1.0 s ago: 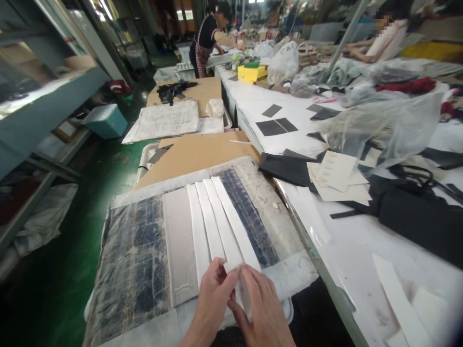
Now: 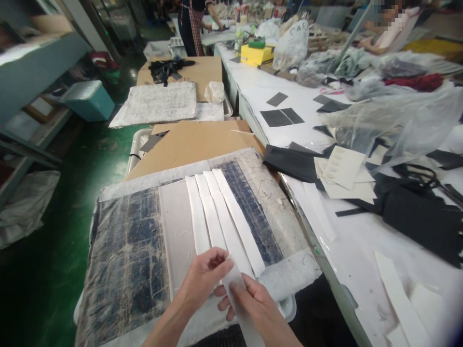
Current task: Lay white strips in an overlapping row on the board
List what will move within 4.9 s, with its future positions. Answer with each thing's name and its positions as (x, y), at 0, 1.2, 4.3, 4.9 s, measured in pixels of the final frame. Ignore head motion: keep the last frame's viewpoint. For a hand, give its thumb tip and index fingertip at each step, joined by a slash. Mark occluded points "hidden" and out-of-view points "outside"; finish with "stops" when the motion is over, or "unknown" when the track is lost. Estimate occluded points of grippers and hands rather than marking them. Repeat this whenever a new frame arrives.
white fabric strip: (242, 304) (227, 278) (243, 261) (243, 261)
white fabric strip: (320, 214) (320, 214) (324, 239) (302, 299)
left hand: (232, 258)/(229, 261) (218, 244)/(215, 249) unknown
right hand: (232, 280)/(222, 286) (221, 260)/(222, 267) (316, 198)/(318, 201) (302, 285)/(295, 300)

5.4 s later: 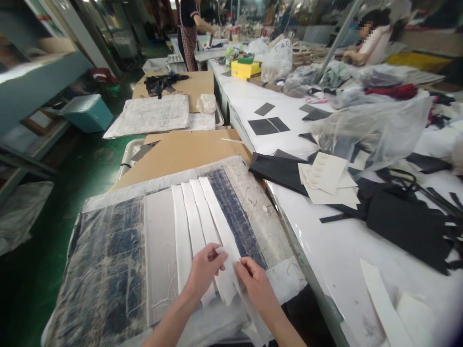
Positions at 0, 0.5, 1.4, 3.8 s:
white fabric strip: (245, 289) (230, 254) (230, 254) (270, 285)
white fabric strip: (382, 302) (382, 302) (382, 302) outside
left hand: (227, 253)/(224, 254) (208, 239)/(215, 232) (215, 240)/(222, 230) (311, 338)/(300, 311)
right hand: (236, 262)/(236, 271) (228, 231)/(226, 238) (227, 231)/(225, 240) outside/(409, 339)

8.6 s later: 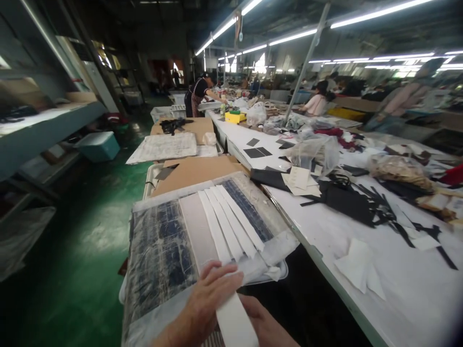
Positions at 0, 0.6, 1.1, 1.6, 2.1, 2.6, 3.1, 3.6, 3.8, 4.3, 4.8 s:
white fabric strip: (236, 323) (215, 276) (272, 230) (257, 217) (252, 219) (251, 218) (247, 211) (245, 210) (245, 210) (244, 199) (241, 199)
left hand: (233, 303)/(242, 286) (222, 268)/(227, 268) (213, 241)/(209, 241) (216, 239)/(215, 236) (216, 239)/(217, 237) (216, 239)/(216, 237) (211, 225)/(210, 221) (211, 226)/(212, 222) (211, 226)/(212, 222) (203, 209)/(201, 206) (205, 207)/(203, 206)
right hand: (228, 312)/(221, 327) (222, 294)/(217, 308) (269, 226)/(264, 229) (255, 218)/(252, 220) (252, 219)/(248, 221) (251, 219)/(248, 220) (245, 208)/(242, 210) (242, 209)/(239, 208) (243, 208)/(239, 208) (241, 195)/(238, 199) (238, 195)/(235, 198)

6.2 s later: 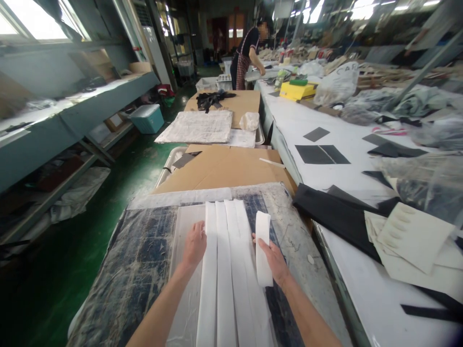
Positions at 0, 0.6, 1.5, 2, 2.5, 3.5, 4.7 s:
white fabric strip: (263, 245) (280, 261) (284, 289) (283, 290) (292, 291) (279, 299) (276, 295)
left hand: (202, 233)/(207, 226) (234, 253)/(239, 248) (243, 247)/(243, 240) (242, 242)/(243, 243) (264, 260)/(263, 264) (249, 264)/(252, 255) (251, 302)/(261, 291)
right hand: (259, 238)/(254, 236) (277, 252)/(267, 249) (281, 293)/(270, 297) (276, 294)/(268, 297) (270, 294)/(273, 283) (270, 326)/(268, 314) (266, 321)/(269, 312)

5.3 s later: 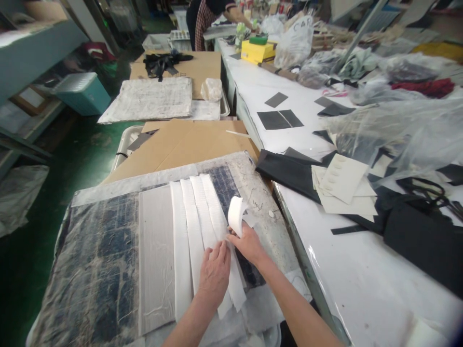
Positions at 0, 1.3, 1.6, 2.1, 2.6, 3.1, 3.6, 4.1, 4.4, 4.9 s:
white fabric strip: (236, 214) (216, 207) (209, 212) (207, 212) (210, 211) (213, 212) (213, 210) (214, 211) (216, 213) (257, 254)
right hand: (230, 235)/(230, 228) (220, 225)/(224, 224) (219, 226)/(223, 225) (219, 227)/(222, 225) (218, 226)/(223, 223) (218, 227)/(222, 223) (218, 228)/(223, 223) (219, 229)/(223, 223) (222, 231)/(222, 219) (244, 265)/(238, 261)

